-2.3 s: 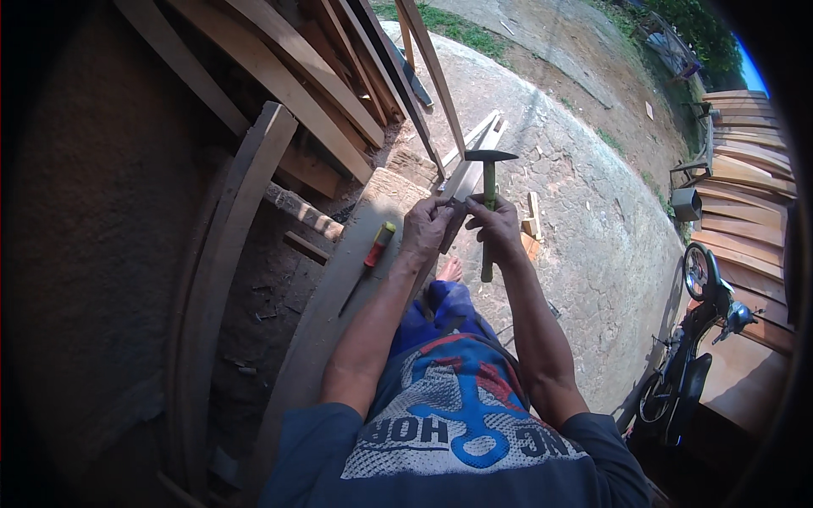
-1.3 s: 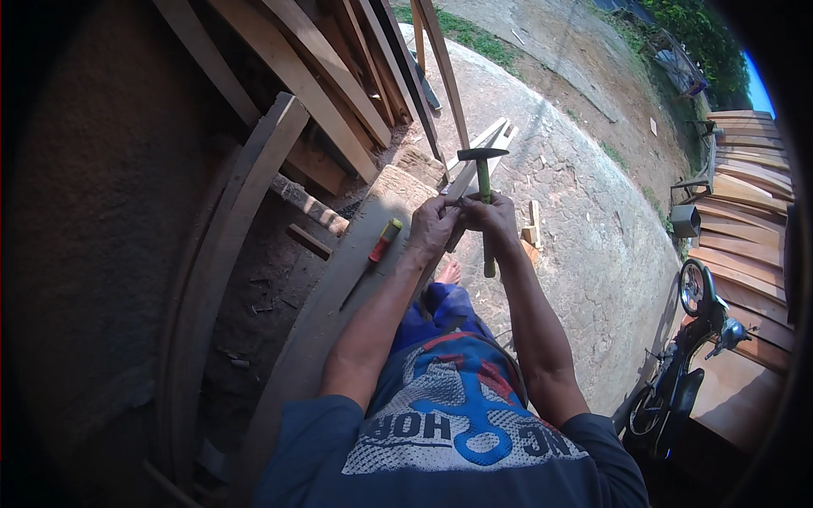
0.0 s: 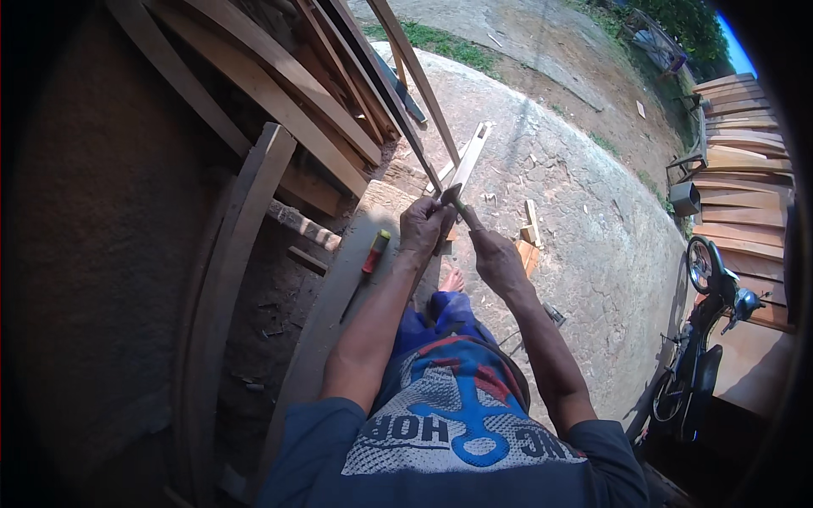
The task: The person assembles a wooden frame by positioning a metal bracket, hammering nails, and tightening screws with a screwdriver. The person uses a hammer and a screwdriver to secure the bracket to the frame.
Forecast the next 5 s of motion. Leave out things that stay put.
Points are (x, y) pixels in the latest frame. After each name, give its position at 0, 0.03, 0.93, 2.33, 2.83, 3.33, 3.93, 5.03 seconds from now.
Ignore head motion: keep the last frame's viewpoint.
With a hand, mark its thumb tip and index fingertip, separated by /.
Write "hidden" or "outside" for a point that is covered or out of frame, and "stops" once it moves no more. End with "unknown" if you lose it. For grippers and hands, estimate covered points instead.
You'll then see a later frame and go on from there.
green-handled hammer: (467, 216) (468, 216) (464, 216) (313, 293) (326, 315) stops
red and yellow-handled screwdriver: (370, 265) (370, 265) (370, 265) (370, 265) (370, 265) (362, 261) (468, 177) (439, 187)
left hand: (446, 208)/(444, 213) (446, 208)/(443, 213) (444, 208)/(442, 214) (441, 219)/(423, 203) (450, 223)/(437, 209) (451, 222)/(440, 203) (448, 221)/(450, 200) (446, 221)/(453, 205)
right hand: (480, 247)/(468, 206) (480, 247)/(468, 206) (473, 247)/(462, 206) (358, 280)/(327, 282) (345, 317)/(333, 316) (376, 266)/(369, 261) (501, 181)/(479, 175) (463, 187)/(464, 169)

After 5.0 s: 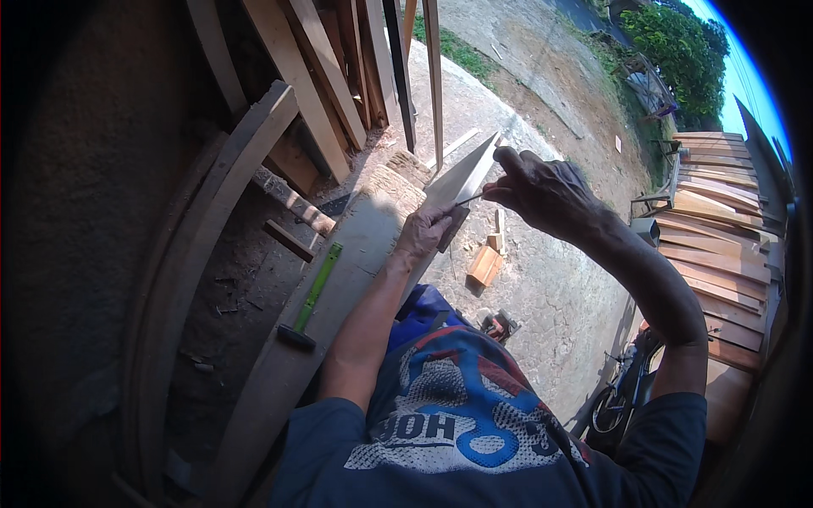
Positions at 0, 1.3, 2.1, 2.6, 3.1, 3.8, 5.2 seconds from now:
red and yellow-handled screwdriver: (492, 190) (498, 192) (501, 185) (521, 196) (502, 184) (508, 199) (513, 195)
right hand: (500, 194)/(507, 178) (505, 199)/(516, 183) (496, 176)/(521, 178) (515, 173)/(523, 190) (503, 189)/(520, 196) (522, 209)/(508, 189) (523, 206)/(517, 186)

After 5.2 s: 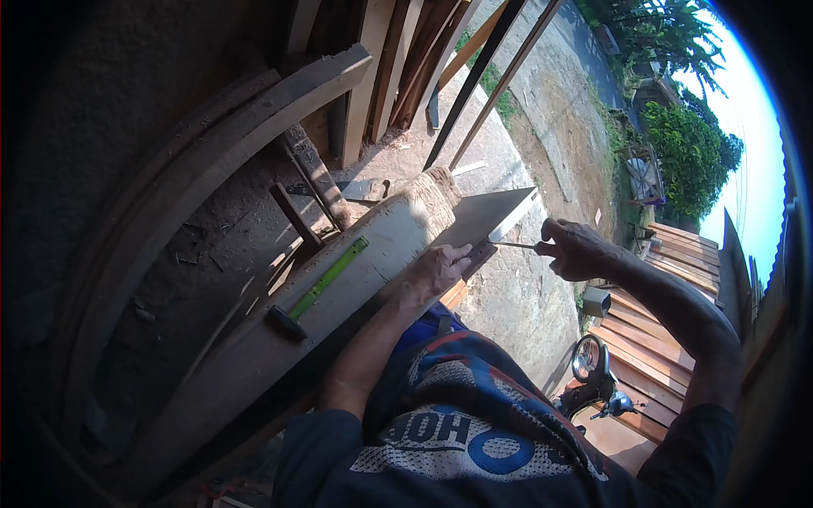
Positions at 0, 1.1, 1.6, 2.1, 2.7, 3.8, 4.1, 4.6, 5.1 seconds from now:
red and yellow-handled screwdriver: (540, 248) (536, 245) (536, 241) (538, 237) (539, 252) (529, 248) (529, 250) (532, 246) (458, 250)
left hand: (469, 262)/(468, 248) (467, 261)/(464, 247) (466, 260)/(464, 244) (466, 262)/(464, 247) (464, 261)/(464, 246) (464, 260)/(464, 245) (457, 261)/(458, 244) (447, 260)/(446, 245) (409, 242)/(413, 237)
right hand: (549, 262)/(548, 242) (554, 252)/(545, 243) (549, 247)/(551, 247) (542, 242)/(546, 248) (543, 258)/(546, 253) (540, 258)/(534, 254) (538, 256)/(534, 256) (533, 255)/(528, 248) (446, 258)/(450, 237)

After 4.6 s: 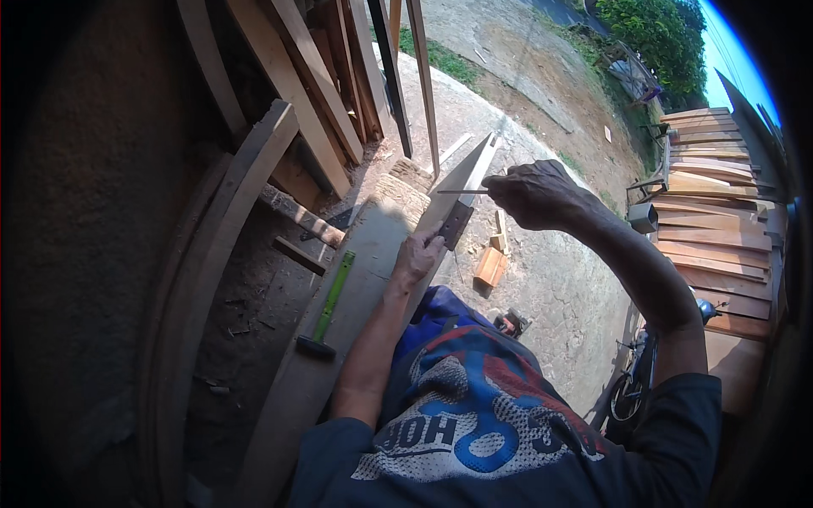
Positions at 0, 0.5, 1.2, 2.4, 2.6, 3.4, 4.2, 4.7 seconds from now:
green-handled hammer: (332, 301) (332, 301) (332, 301) (338, 298) (314, 297) (474, 248) (471, 221) (471, 222)
red and yellow-handled screwdriver: (492, 192) (438, 229) (390, 239) (408, 235) stops
left hand: (442, 240)/(439, 227) (396, 238)/(402, 233) (303, 287)/(304, 274) (275, 301)/(278, 290) (275, 297)/(271, 282) (445, 279)/(437, 281) (436, 244)/(430, 241) (438, 245)/(432, 242)
right hand: (504, 200)/(500, 196) (425, 239)/(427, 218) (373, 264)/(365, 238) (329, 309)/(327, 305) (331, 301)/(335, 292) (450, 277)/(444, 283) (449, 240)/(449, 241) (449, 240)/(448, 240)

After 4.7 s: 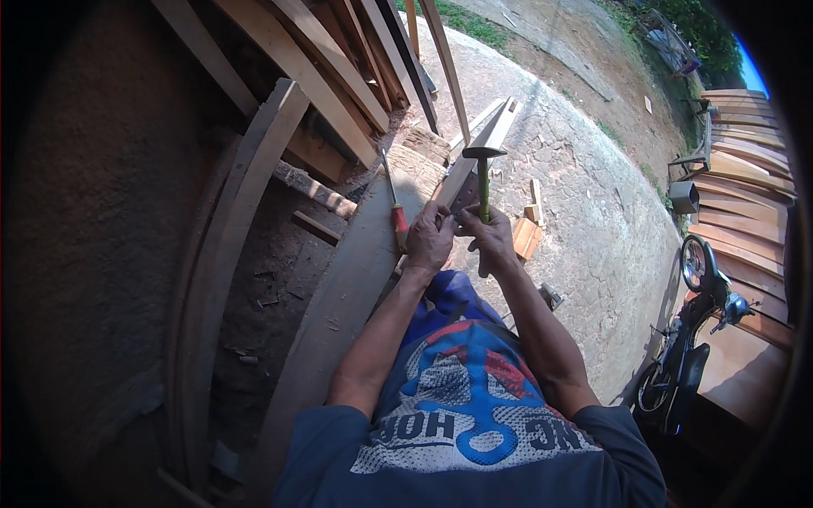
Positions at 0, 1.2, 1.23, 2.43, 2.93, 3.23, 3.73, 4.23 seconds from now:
green-handled hammer: (484, 193) (486, 231) (486, 232) (498, 223) (463, 204) (476, 187) stops
left hand: (451, 218)/(445, 214) (456, 218)/(452, 215) (456, 218)/(453, 215) (422, 205)/(424, 198) (436, 207)/(436, 189) (431, 194)/(434, 184) (450, 202)/(451, 198) (452, 203)/(453, 199)
right hand: (461, 213)/(462, 212) (490, 261)/(494, 225) (492, 265)/(493, 228) (481, 245)/(486, 227) (448, 221)/(448, 211) (456, 201)/(457, 201) (463, 194)/(464, 200) (463, 197)/(464, 200)

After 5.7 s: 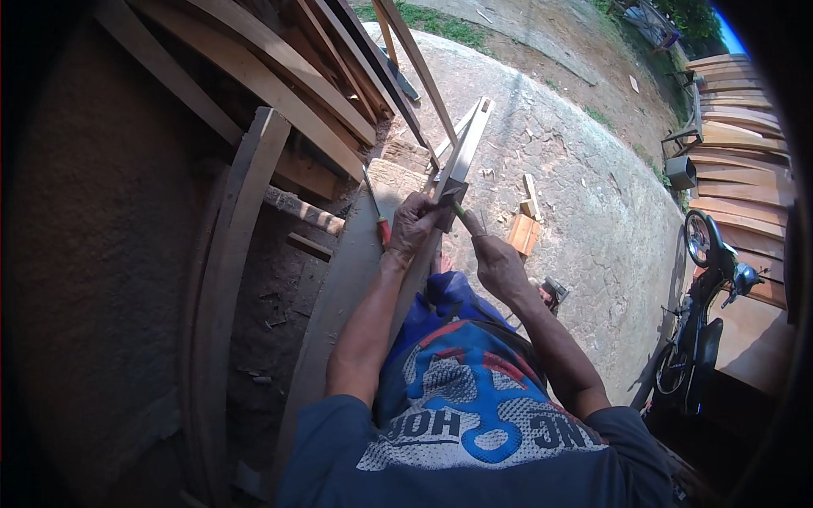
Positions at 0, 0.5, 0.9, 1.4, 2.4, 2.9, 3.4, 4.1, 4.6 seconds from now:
green-handled hammer: (467, 221) (470, 221) (468, 218) (476, 205) (448, 181) (473, 173) (472, 180) stops
left hand: (439, 210)/(439, 206) (438, 207)/(440, 202) (432, 200)/(432, 205) (444, 204)/(435, 206) (423, 184)/(424, 163) (418, 164)/(431, 148) (443, 196)/(443, 195) (445, 198)/(443, 196) (449, 199)/(451, 195)
right hand: (476, 250)/(471, 210) (478, 249)/(472, 212) (479, 251)/(469, 209) (479, 234)/(481, 196) (434, 201)/(432, 198) (453, 183)/(451, 190) (456, 190)/(457, 196) stops

